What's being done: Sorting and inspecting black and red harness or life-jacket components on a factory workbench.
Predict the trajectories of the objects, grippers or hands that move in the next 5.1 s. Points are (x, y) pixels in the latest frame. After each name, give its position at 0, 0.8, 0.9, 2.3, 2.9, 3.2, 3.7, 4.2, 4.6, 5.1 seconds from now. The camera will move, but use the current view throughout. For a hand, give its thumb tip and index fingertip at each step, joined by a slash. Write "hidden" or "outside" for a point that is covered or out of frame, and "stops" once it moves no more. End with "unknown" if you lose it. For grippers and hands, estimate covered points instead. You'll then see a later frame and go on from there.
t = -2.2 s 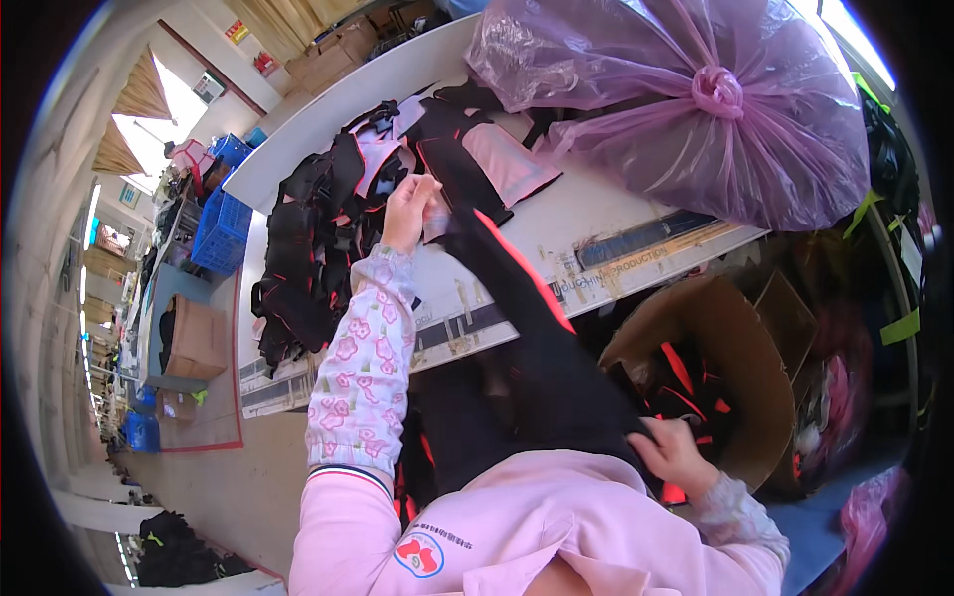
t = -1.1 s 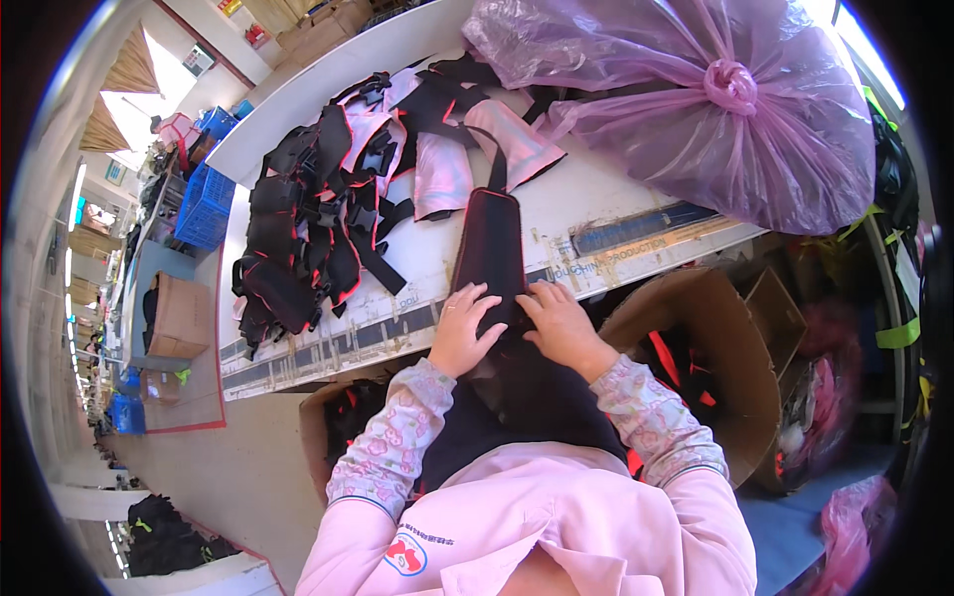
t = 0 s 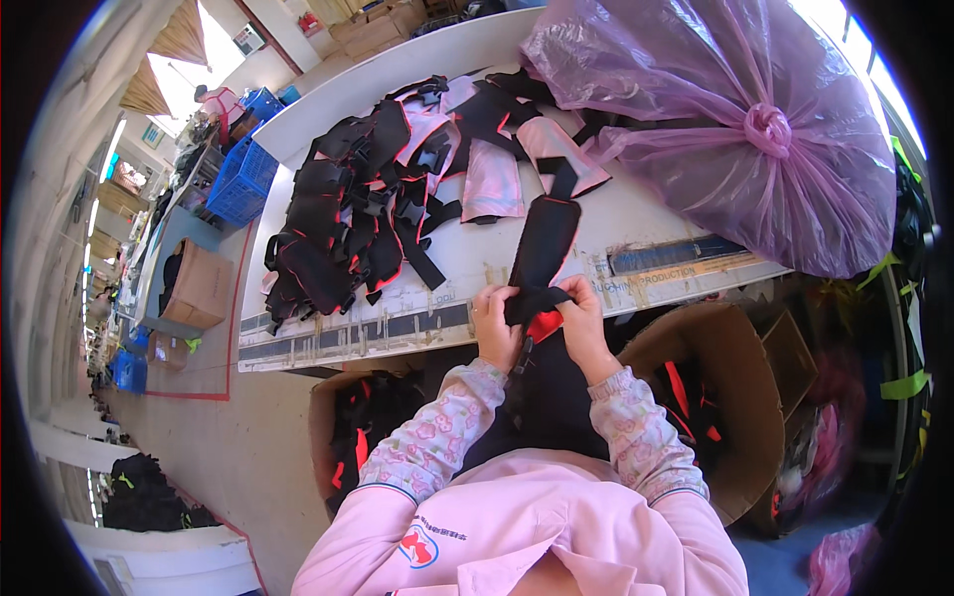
black and red padded strap: (541, 261) (544, 290) (535, 316) (538, 283) (564, 295) (544, 299) (520, 303) (654, 457) (654, 457) hidden
black and red padded strap with pink lining: (490, 182) (490, 182) (490, 182) (490, 182) (490, 182) (490, 182) (490, 182) (493, 181) (485, 200) (523, 290)
left hand: (518, 310)/(520, 293) (504, 300)/(528, 298) (511, 305)/(522, 297) (509, 268)/(511, 288) (555, 291)/(552, 294) (545, 266)/(540, 271) (455, 161)/(441, 169) (482, 222)/(478, 192) (470, 242)/(474, 237) (534, 364)/(526, 330)
right hand: (556, 295)/(559, 293) (562, 298)/(571, 299) (558, 305)/(565, 308) (561, 317)/(553, 294) (559, 321)/(579, 291) (546, 315)/(568, 286) (605, 410)/(599, 421) (658, 509)/(657, 506) (625, 403)/(630, 384) (563, 351)/(558, 316)

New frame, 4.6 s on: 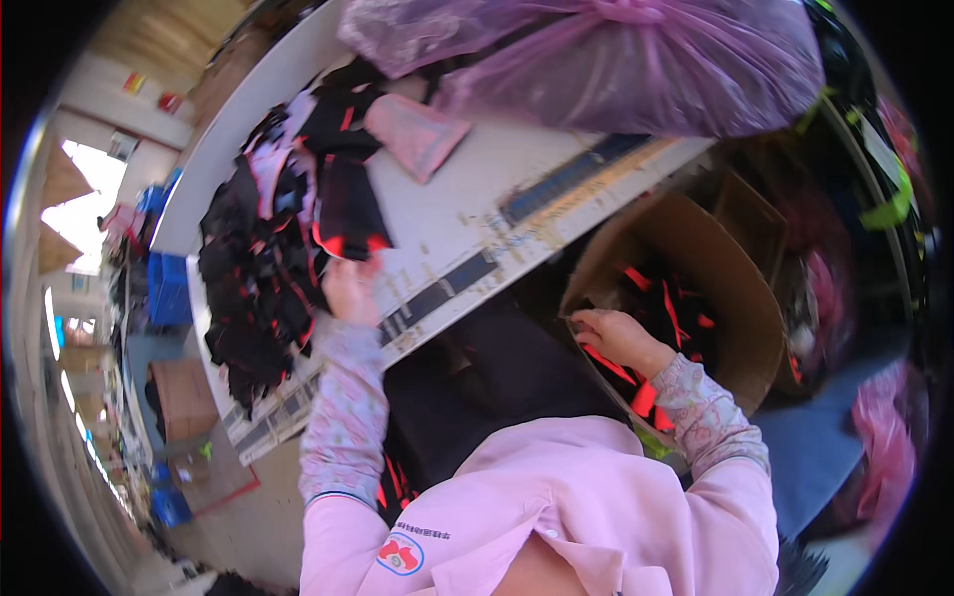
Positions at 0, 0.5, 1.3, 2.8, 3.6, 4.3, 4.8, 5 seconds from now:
black and red padded strap with pink lining: (349, 209) (419, 282) (436, 270) (433, 291) (434, 285) (401, 302) (446, 303) (434, 295)
left hand: (354, 257)/(357, 248) (465, 349)/(442, 319) (442, 302)/(439, 286) (391, 297)/(418, 281) (393, 307)/(409, 301) (382, 298)/(395, 323) (450, 303)/(439, 296) (450, 288)/(442, 294)
right hand: (582, 342)/(580, 320) (492, 320)/(469, 289) (485, 271)/(474, 265) (493, 236)/(483, 241) (510, 242)/(496, 246) (472, 272)/(450, 269) (454, 314)/(466, 267) (449, 318)/(459, 263)

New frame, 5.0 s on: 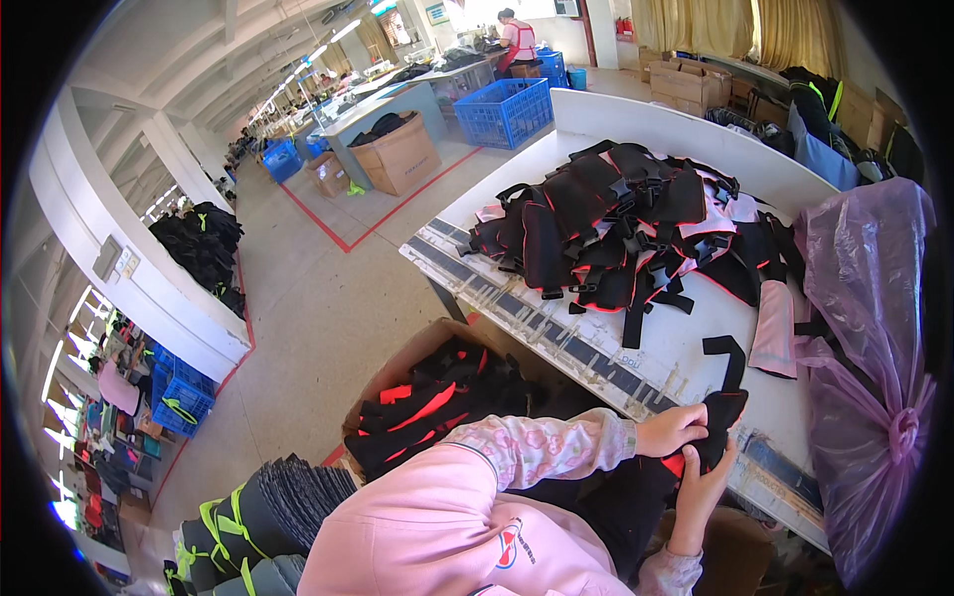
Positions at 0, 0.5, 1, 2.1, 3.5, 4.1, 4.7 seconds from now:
black and red padded strap with pink lining: (708, 432) (697, 404) (696, 413) hidden hidden hidden hidden
black and red padded strap with pink lining: (774, 328) (774, 328) (774, 328) (713, 319) (711, 401) (712, 404) (723, 414)
left hand: (707, 438)/(698, 432) (718, 410)/(709, 403) (725, 330)/(711, 329) (737, 360)/(739, 355) (675, 459)/(696, 428) (691, 449)/(701, 431) (690, 424)/(701, 409)
right hand: (692, 449)/(729, 437) (678, 442)/(708, 429) (669, 489)/(659, 502) (648, 579)/(653, 571) (689, 464)/(703, 447) (707, 449)/(714, 451) (725, 434)/(727, 431)

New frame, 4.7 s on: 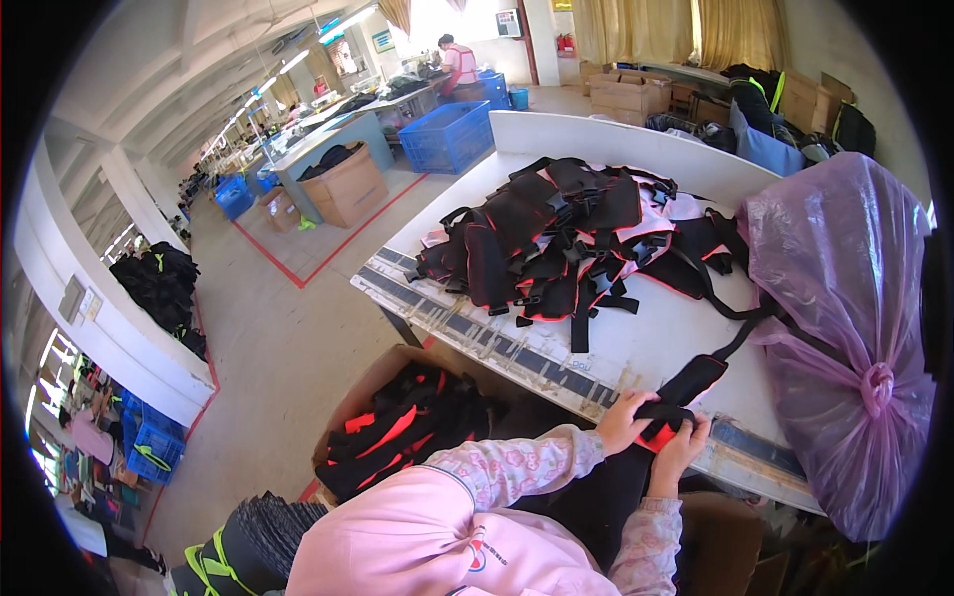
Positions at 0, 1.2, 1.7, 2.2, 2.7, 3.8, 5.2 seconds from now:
black and red padded strap with pink lining: (678, 399) (684, 418) (671, 415) (606, 360) (616, 390) (650, 399) (671, 359)
left hand: (648, 415)/(657, 399) (670, 396)/(680, 402) (646, 369)/(673, 382) (578, 330)/(613, 337) (600, 357)/(627, 369) (621, 395)/(647, 376) (656, 381)/(675, 343)
right hand: (686, 419)/(688, 416) (722, 412)/(710, 414) (698, 412)/(695, 410) (704, 127)/(707, 90) (647, 409)/(640, 399) (681, 421)/(677, 399) (719, 381)/(710, 362)

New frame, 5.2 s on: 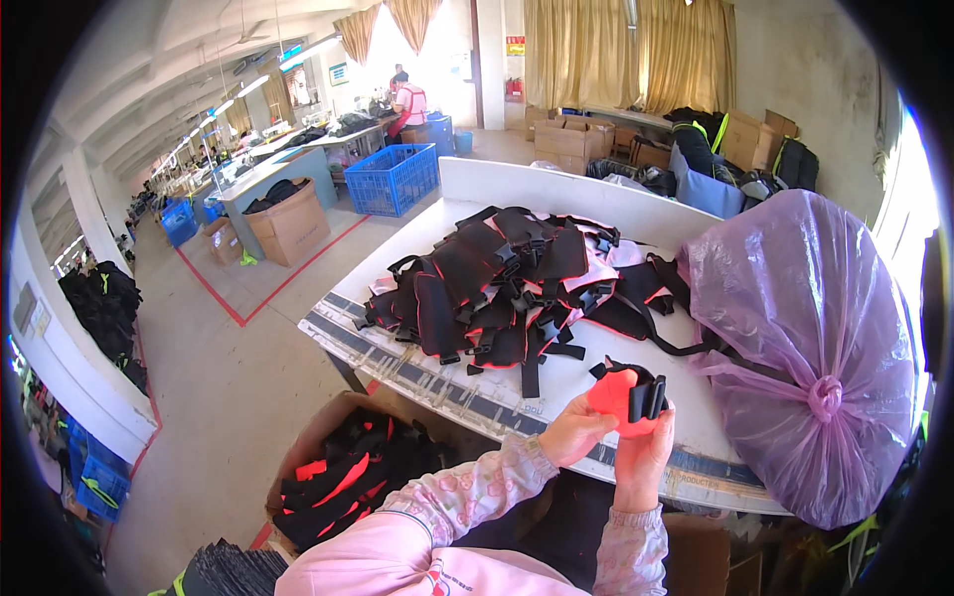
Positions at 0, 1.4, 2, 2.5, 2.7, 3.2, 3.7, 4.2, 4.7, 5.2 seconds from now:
black and red padded strap with pink lining: (628, 398) (640, 422) (642, 422) (641, 423) (641, 423) (644, 423) (643, 422) (643, 421) (645, 420) (638, 429)
left hand: (615, 418)/(630, 383) (671, 224)/(668, 189) (679, 260)/(676, 245) (674, 292)/(670, 276) (674, 297)/(671, 280) (679, 292)/(681, 271) (672, 301)/(672, 283) (672, 310)/(673, 292) (666, 312)/(667, 295) (651, 328)/(655, 311)
right hand: (674, 413)/(664, 397) (633, 441)/(642, 437) stops

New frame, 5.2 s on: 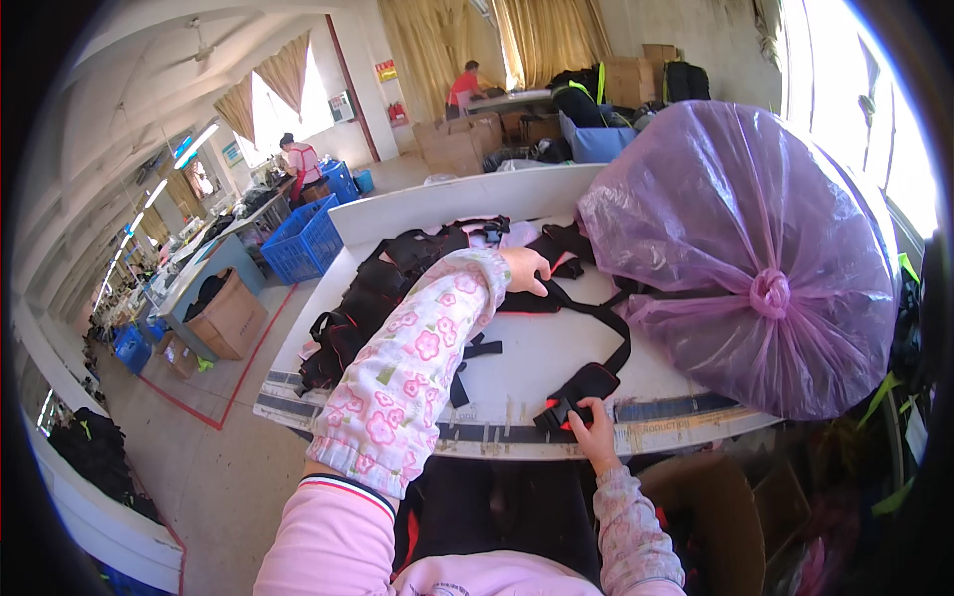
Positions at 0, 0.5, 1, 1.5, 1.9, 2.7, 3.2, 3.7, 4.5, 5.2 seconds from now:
black and red padded strap with pink lining: (581, 393) (582, 394) (569, 415) (571, 407) (580, 415) (568, 410) (563, 385) (584, 410) (586, 412) hidden
left hand: (544, 295)/(546, 277) (560, 400)/(561, 387) (576, 426)/(573, 417) (580, 405)/(570, 411) (595, 425)/(589, 429) (571, 355)/(568, 357) (560, 300)/(551, 302) (616, 394)/(605, 390) (587, 326)/(572, 331) (469, 254)/(453, 244)
right hand: (575, 412)/(585, 403) (578, 418)/(586, 395) (576, 405)/(578, 408) (577, 430)/(608, 416) (574, 446)/(599, 426) (575, 440)/(573, 453) (583, 468)/(577, 473) (587, 412)/(585, 423) (615, 485)/(616, 484) (620, 393)/(622, 381)

